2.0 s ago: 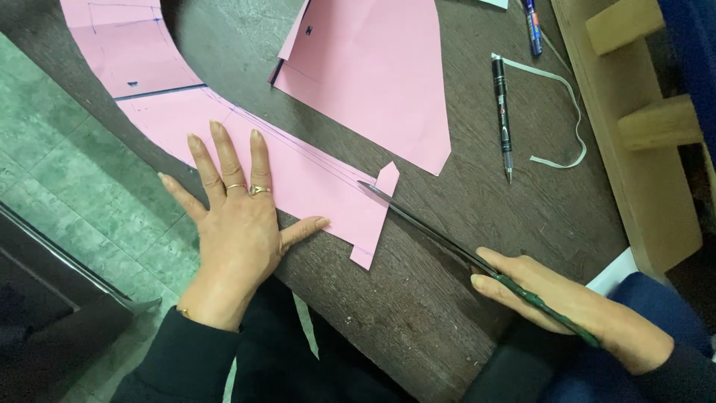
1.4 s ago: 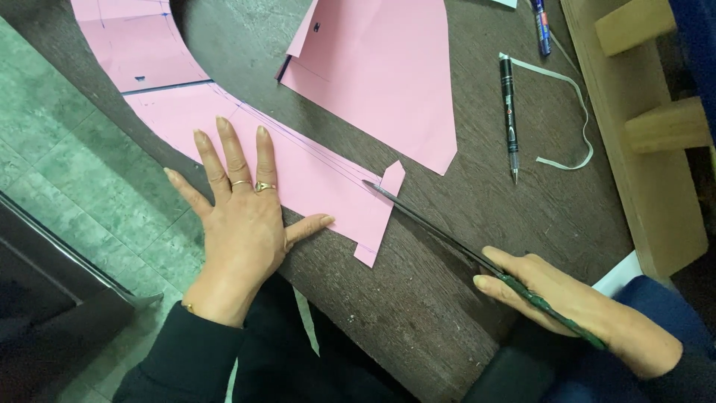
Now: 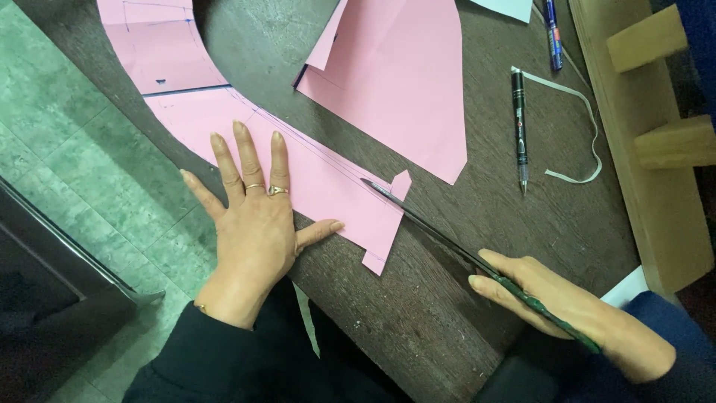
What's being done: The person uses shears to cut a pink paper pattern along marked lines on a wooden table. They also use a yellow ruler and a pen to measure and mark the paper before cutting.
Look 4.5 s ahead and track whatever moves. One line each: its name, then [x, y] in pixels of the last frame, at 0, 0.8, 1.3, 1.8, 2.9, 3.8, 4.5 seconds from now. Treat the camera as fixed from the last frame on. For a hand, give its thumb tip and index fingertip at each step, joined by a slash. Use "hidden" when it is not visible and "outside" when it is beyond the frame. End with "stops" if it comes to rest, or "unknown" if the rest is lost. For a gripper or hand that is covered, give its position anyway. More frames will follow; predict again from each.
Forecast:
green-handled shears: [479, 263] [467, 254] [466, 254] [452, 244] [446, 240] [432, 231] [415, 222]
right hand: [472, 283]/[495, 294] [458, 272]/[481, 282] [458, 271]/[482, 282] [442, 260]/[466, 273] [435, 256]/[458, 270] [419, 246]/[439, 261] [402, 235]/[403, 246]

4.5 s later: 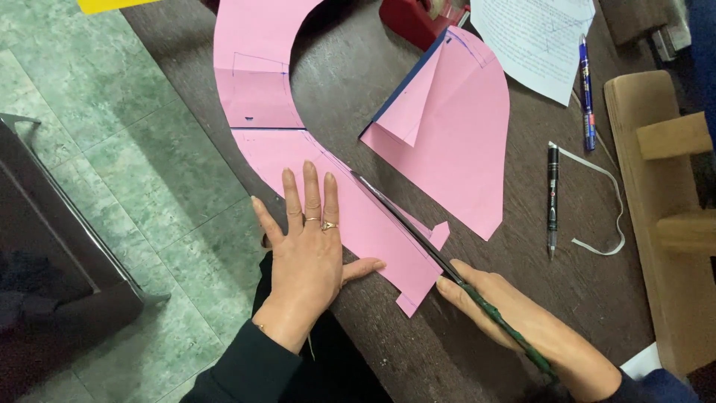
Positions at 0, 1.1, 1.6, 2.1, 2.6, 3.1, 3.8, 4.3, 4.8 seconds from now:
green-handled shears: [453, 273] [453, 269] [441, 260] [433, 254] [432, 252] [429, 251] [525, 312] [558, 360] [567, 322]
left hand: [385, 268]/[328, 174] [386, 269]/[331, 174] [388, 268]/[331, 173] [389, 268]/[329, 174] [390, 267]/[329, 173] [390, 268]/[331, 174] [393, 222]/[374, 191] [402, 213]/[399, 203] [422, 222]/[426, 218]
right hand: [440, 285]/[437, 294] [439, 281]/[429, 282] [424, 268]/[408, 270] [417, 263]/[433, 281] [415, 261]/[434, 281] [410, 258]/[431, 275] [510, 318]/[521, 336] [541, 357]/[562, 390] [550, 327]/[548, 342]

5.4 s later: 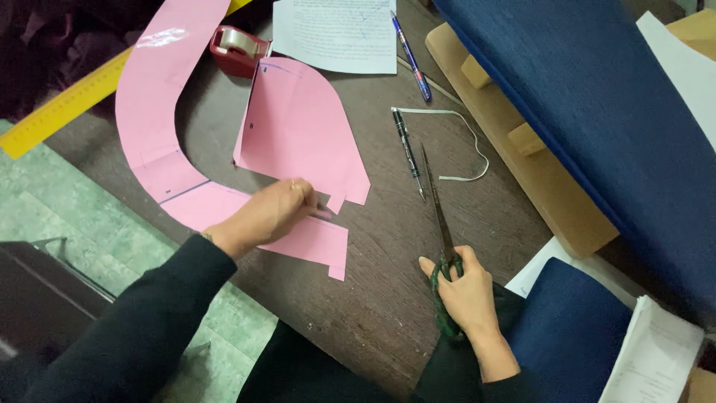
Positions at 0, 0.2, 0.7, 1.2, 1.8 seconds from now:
green-handled shears: [446, 244] [450, 234] [461, 229] [477, 208] [459, 202]
thin pink paper strip with tab: [322, 209] [330, 216] [344, 203] [434, 209] [434, 209]
left hand: [312, 214]/[308, 208] [331, 221]/[329, 214] [349, 214]/[341, 206] [404, 208]/[398, 193] [199, 220]/[205, 203]
right hand: [422, 257]/[443, 260] [431, 252]/[450, 251] [439, 254]/[470, 246] [464, 240]/[494, 226] [446, 219]/[464, 205]

